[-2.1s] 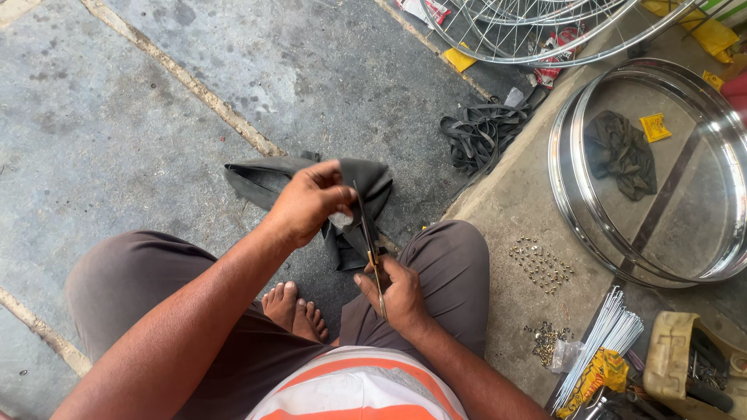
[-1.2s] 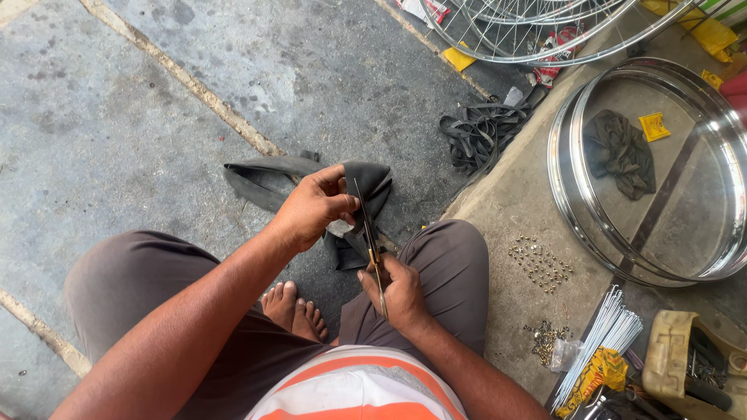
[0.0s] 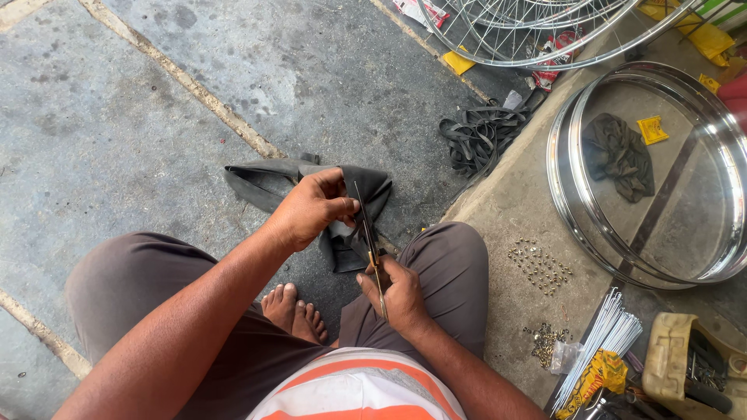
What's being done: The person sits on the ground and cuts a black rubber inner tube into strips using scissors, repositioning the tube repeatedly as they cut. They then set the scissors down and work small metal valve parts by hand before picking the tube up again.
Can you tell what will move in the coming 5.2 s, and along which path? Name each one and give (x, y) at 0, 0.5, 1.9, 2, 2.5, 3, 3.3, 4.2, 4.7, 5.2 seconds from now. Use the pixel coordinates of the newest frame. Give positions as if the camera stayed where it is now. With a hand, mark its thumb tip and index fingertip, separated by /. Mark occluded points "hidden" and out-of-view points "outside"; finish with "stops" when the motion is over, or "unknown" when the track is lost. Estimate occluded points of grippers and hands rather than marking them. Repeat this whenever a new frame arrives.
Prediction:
left hand: (357, 205)/(355, 199) (355, 202)/(358, 194) (353, 201)/(358, 186) (354, 202)/(359, 183) (347, 194)/(352, 185) (347, 194)/(351, 186) (351, 199)/(357, 189) (349, 200)/(351, 191) (351, 205)/(355, 195) (350, 201)/(357, 187)

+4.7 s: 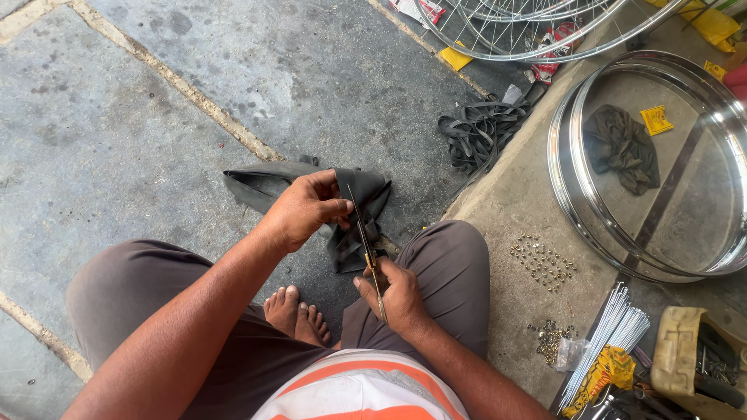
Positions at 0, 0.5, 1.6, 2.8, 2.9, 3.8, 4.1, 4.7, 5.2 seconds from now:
left hand: (350, 206)/(354, 196) (349, 202)/(356, 188) (346, 193)/(351, 184) (348, 195)/(355, 183) (347, 194)/(353, 184) (352, 208)/(362, 182) (356, 209)/(361, 173) (352, 206)/(358, 180) (347, 195)/(353, 174)

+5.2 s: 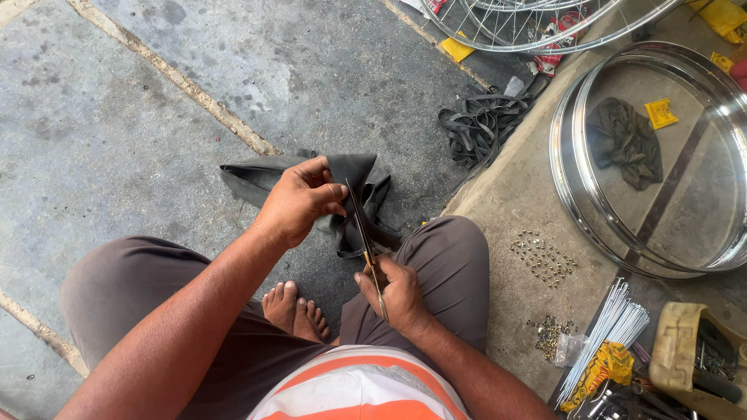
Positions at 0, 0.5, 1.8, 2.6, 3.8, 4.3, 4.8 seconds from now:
left hand: (345, 190)/(351, 168) (351, 201)/(358, 175) (352, 201)/(359, 172) (343, 186)/(347, 169) (345, 191)/(352, 169) (350, 198)/(358, 170) (355, 205)/(363, 175)

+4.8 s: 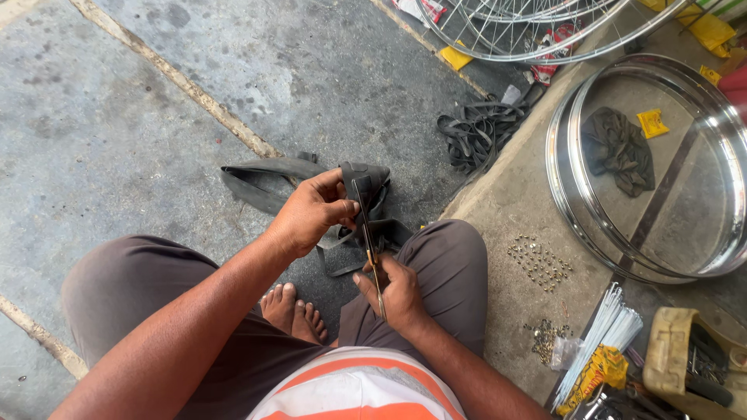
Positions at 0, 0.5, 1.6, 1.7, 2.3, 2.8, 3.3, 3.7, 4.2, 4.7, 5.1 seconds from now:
left hand: (355, 207)/(363, 178) (352, 199)/(361, 179) (358, 208)/(363, 174) (356, 207)/(361, 174) (359, 208)/(366, 177) (352, 197)/(359, 173) (352, 198)/(359, 180) (349, 191)/(356, 183) (346, 189)/(350, 162) (350, 199)/(355, 166) (352, 202)/(358, 171)

